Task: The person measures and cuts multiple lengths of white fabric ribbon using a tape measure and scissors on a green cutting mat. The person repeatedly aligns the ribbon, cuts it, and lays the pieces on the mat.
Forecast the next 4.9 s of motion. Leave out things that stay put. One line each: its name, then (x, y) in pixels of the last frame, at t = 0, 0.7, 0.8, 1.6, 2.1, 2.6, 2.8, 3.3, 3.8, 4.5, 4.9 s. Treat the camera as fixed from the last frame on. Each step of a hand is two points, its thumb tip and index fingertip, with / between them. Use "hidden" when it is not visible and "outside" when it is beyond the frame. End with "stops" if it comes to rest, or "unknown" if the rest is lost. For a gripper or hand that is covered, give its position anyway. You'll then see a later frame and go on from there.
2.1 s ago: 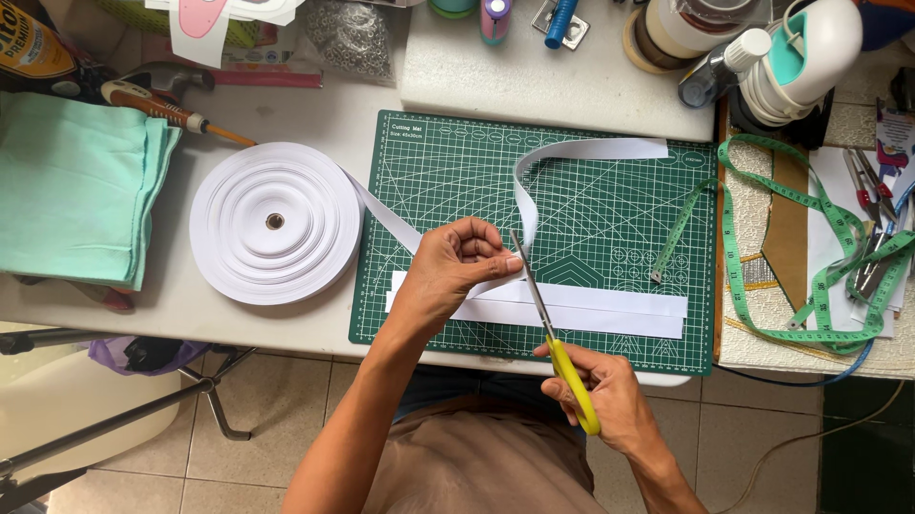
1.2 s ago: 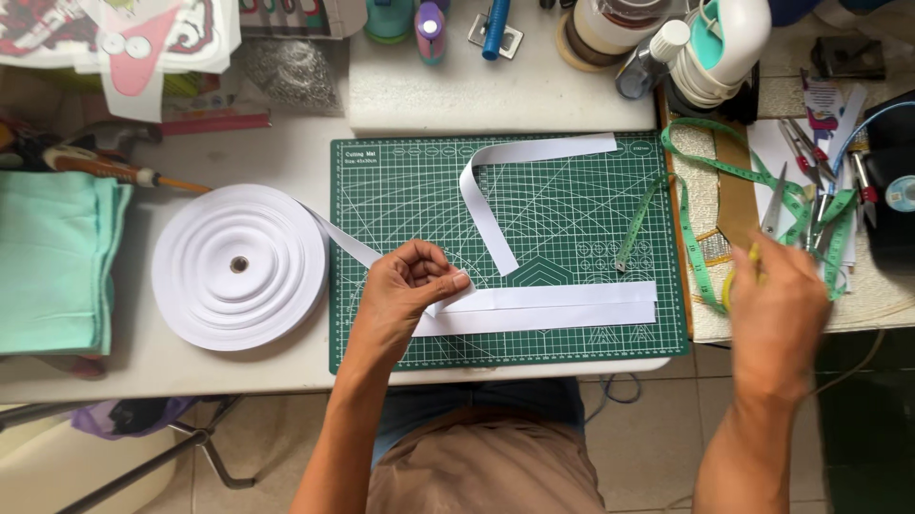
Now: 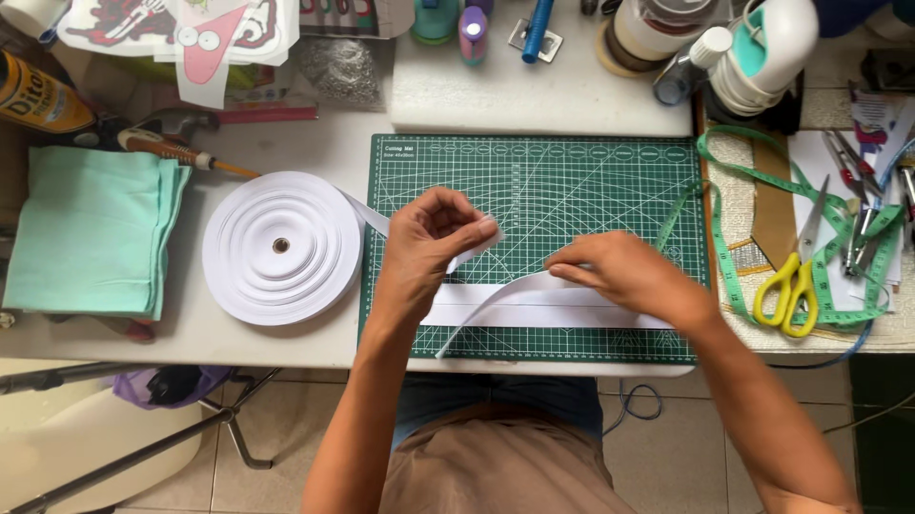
white ribbon strip: (540, 278) (555, 256) stops
white ribbon strip: hidden hidden hidden (523, 157) (507, 144) (499, 141) (502, 141) (505, 138) (507, 135) (515, 132) (518, 133)
left hand: (487, 225)/(476, 218) (543, 207)/(539, 202) (513, 220)/(505, 227) (387, 143)/(381, 143) (378, 129)/(362, 118) (369, 136)/(360, 126) (371, 137)/(362, 128) (373, 137)/(364, 132) (379, 135)/(370, 124) stops
right hand: (551, 275)/(544, 259) (574, 218)/(568, 196) (595, 206)/(590, 195) (649, 158)/(658, 153) (637, 151)/(648, 140) (630, 172)/(624, 148) (628, 169)/(626, 144) (627, 169)/(628, 142) (633, 165)/(632, 139) stops

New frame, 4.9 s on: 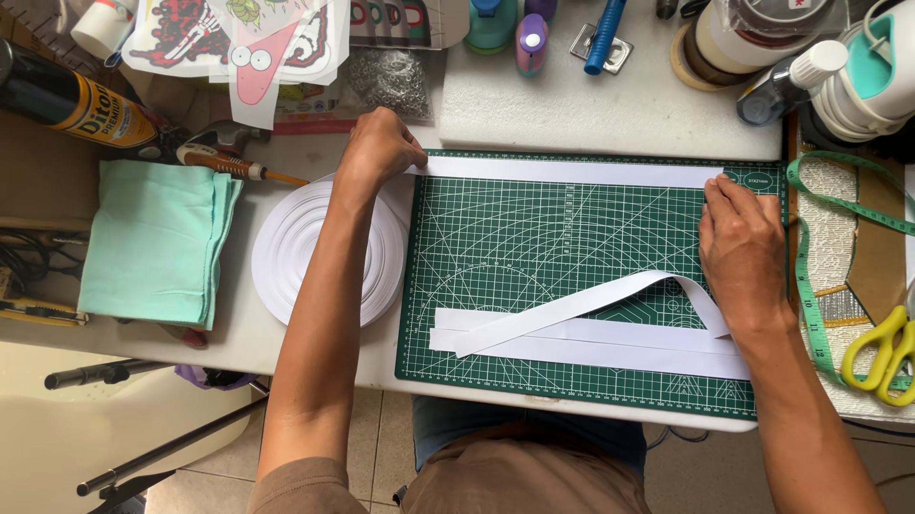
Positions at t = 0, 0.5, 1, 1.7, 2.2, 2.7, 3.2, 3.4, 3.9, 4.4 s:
yellow-handled scissors: (886, 347) (886, 347) (886, 347) (886, 347) (886, 347) (906, 390) outside outside (627, 455) (609, 437)
white ribbon strip: (572, 171) (574, 175) (584, 184) (591, 190) (593, 218) (607, 233) (609, 239) (608, 240) (606, 259) (603, 264)
left hand: (423, 162)/(418, 151) (430, 164)/(411, 151) (441, 175)/(425, 164) (460, 227)/(454, 221) (577, 312)/(571, 297) (558, 311)/(562, 308) (570, 302)/(574, 297) (577, 304)/(581, 298) (553, 314)/(560, 305) (565, 346)/(565, 333)
right hand: (706, 210)/(709, 186) (707, 214)/(710, 187) (714, 224)/(719, 196) (717, 223)/(721, 199) outside (880, 391)/outside outside outside outside/(593, 434) (594, 496)/(581, 421)

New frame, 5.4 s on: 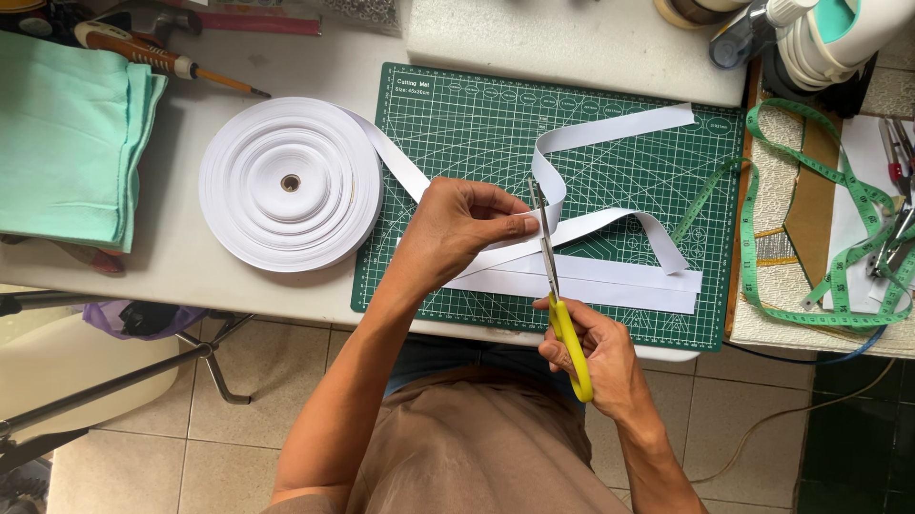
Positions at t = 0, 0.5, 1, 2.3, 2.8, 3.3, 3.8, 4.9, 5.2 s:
yellow-handled scissors: (558, 303) (552, 302) (550, 305) (807, 284) stops
roll of white ribbon: (290, 183) (290, 183) (290, 183) (290, 183) (290, 183) (290, 183) (290, 183) (274, 175) (272, 169)
white ribbon strip: (569, 137) (565, 137) (560, 135) (541, 147) (572, 140) (504, 260) (491, 232) stops
left hand: (531, 223)/(530, 217) (521, 224)/(520, 218) (517, 221)/(515, 217) (433, 183)/(437, 177) (429, 188)/(434, 183) (451, 161)/(457, 155) (538, 222)/(528, 198) (385, 112)/(379, 110) (380, 109)/(370, 116)
right hand: (537, 345)/(535, 310) (529, 347)/(529, 311) (529, 347)/(530, 313) (715, 222)/(714, 198) (529, 173)/(516, 162) (449, 269)/(441, 241) (539, 223)/(531, 205) (656, 161)/(652, 159) (690, 156)/(693, 149)

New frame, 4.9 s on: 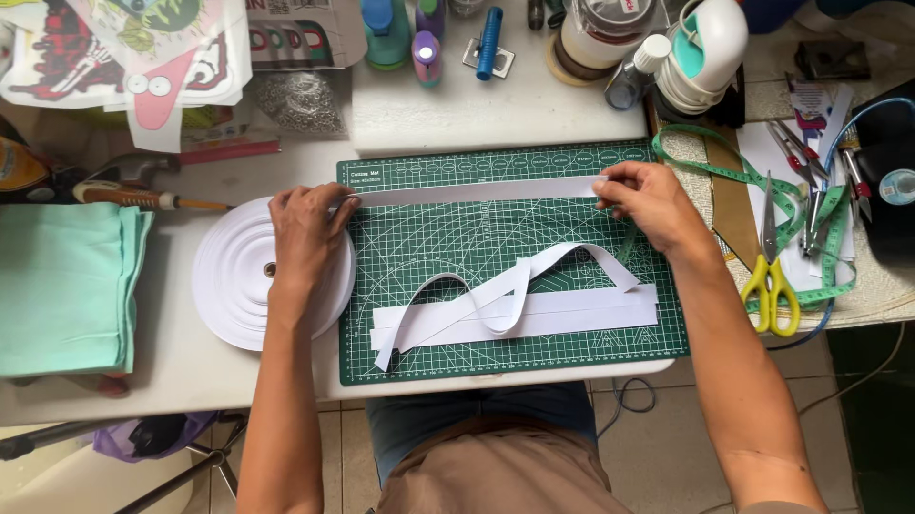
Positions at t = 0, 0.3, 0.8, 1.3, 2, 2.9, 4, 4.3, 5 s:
white ribbon strip: (479, 191) (488, 186) (483, 166) (474, 160) (469, 158) (478, 147) (484, 150) (484, 151) (492, 153)
left hand: (357, 197)/(352, 196) (353, 196)/(345, 203) (343, 168)/(333, 172) (335, 168)/(325, 168) (332, 166)/(324, 167) (343, 153)/(333, 156) (348, 158)/(332, 152) (343, 162)/(329, 158) (362, 167)/(361, 168)
right hand: (601, 187)/(598, 186) (629, 177)/(631, 170) (616, 161)/(620, 155) (602, 148)/(619, 133) (582, 178)/(589, 152) (583, 170)/(592, 151) (587, 172)/(594, 150) (587, 172)/(594, 150) (596, 178)/(601, 157)

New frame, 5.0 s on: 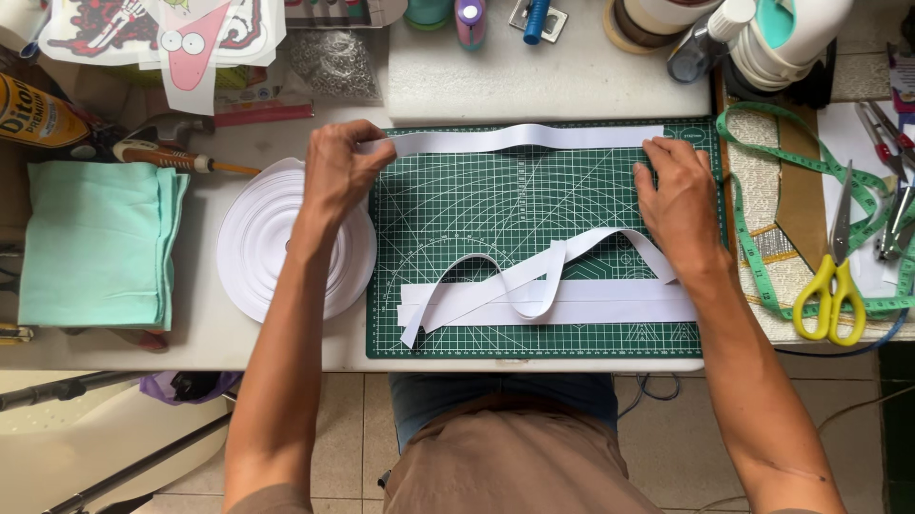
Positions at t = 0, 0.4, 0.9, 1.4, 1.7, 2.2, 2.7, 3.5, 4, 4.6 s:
yellow-handled scissors: (833, 267) (833, 267) (827, 308) (837, 363) (612, 388) (560, 361) (560, 353) (555, 355) (552, 356) (594, 372)
white ribbon strip: (526, 134) (539, 148) (559, 163) (566, 160) (563, 155) (563, 156) (560, 158) (560, 158) (556, 159) (544, 163)
left hand: (389, 143)/(388, 144) (475, 246)/(472, 241) (518, 288)/(517, 288) (520, 269)/(524, 266) (508, 258)/(515, 251) (515, 269)/(520, 269) (516, 270)/(520, 272) (513, 273)/(517, 274) (509, 271)/(515, 274) (480, 256)/(489, 256)
right hand: (638, 166)/(645, 143) (659, 252)/(659, 227) (808, 324)/(849, 308) (826, 370)/(810, 334) (622, 442)/(582, 369) (562, 402)/(545, 344) (553, 390)/(546, 335) (547, 391)/(542, 338) (545, 390)/(543, 344) (580, 366)/(577, 329)

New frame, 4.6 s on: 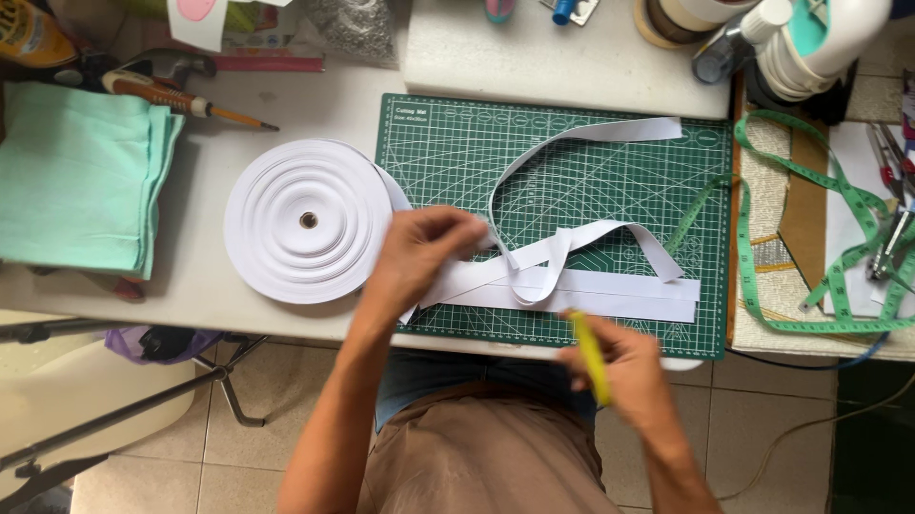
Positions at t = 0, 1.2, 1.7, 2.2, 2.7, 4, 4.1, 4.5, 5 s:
yellow-handled scissors: (586, 350) (809, 274) stops
white ribbon strip: (580, 237) (580, 237) (580, 237) (579, 241) (646, 341) (543, 302) (541, 303) (541, 319) (549, 323)
white ribbon strip: (518, 290) (495, 245) (543, 296) (564, 296) (564, 296) hidden hidden hidden hidden
left hand: (478, 226)/(486, 228) (404, 283)/(399, 268) (420, 288)/(416, 278) (505, 275)/(498, 249) (538, 339)/(558, 306) (426, 309)/(424, 286) (426, 310)/(422, 290) (425, 315)/(419, 303) (414, 311)/(417, 294)
right hand: (563, 351)/(564, 315) (591, 269)/(591, 254) (658, 299)/(670, 290) (652, 248)/(661, 243) (735, 395)/(756, 375) (666, 315)/(673, 301) (669, 316)/(673, 303) (668, 323)/(666, 307) (671, 325)/(676, 312)

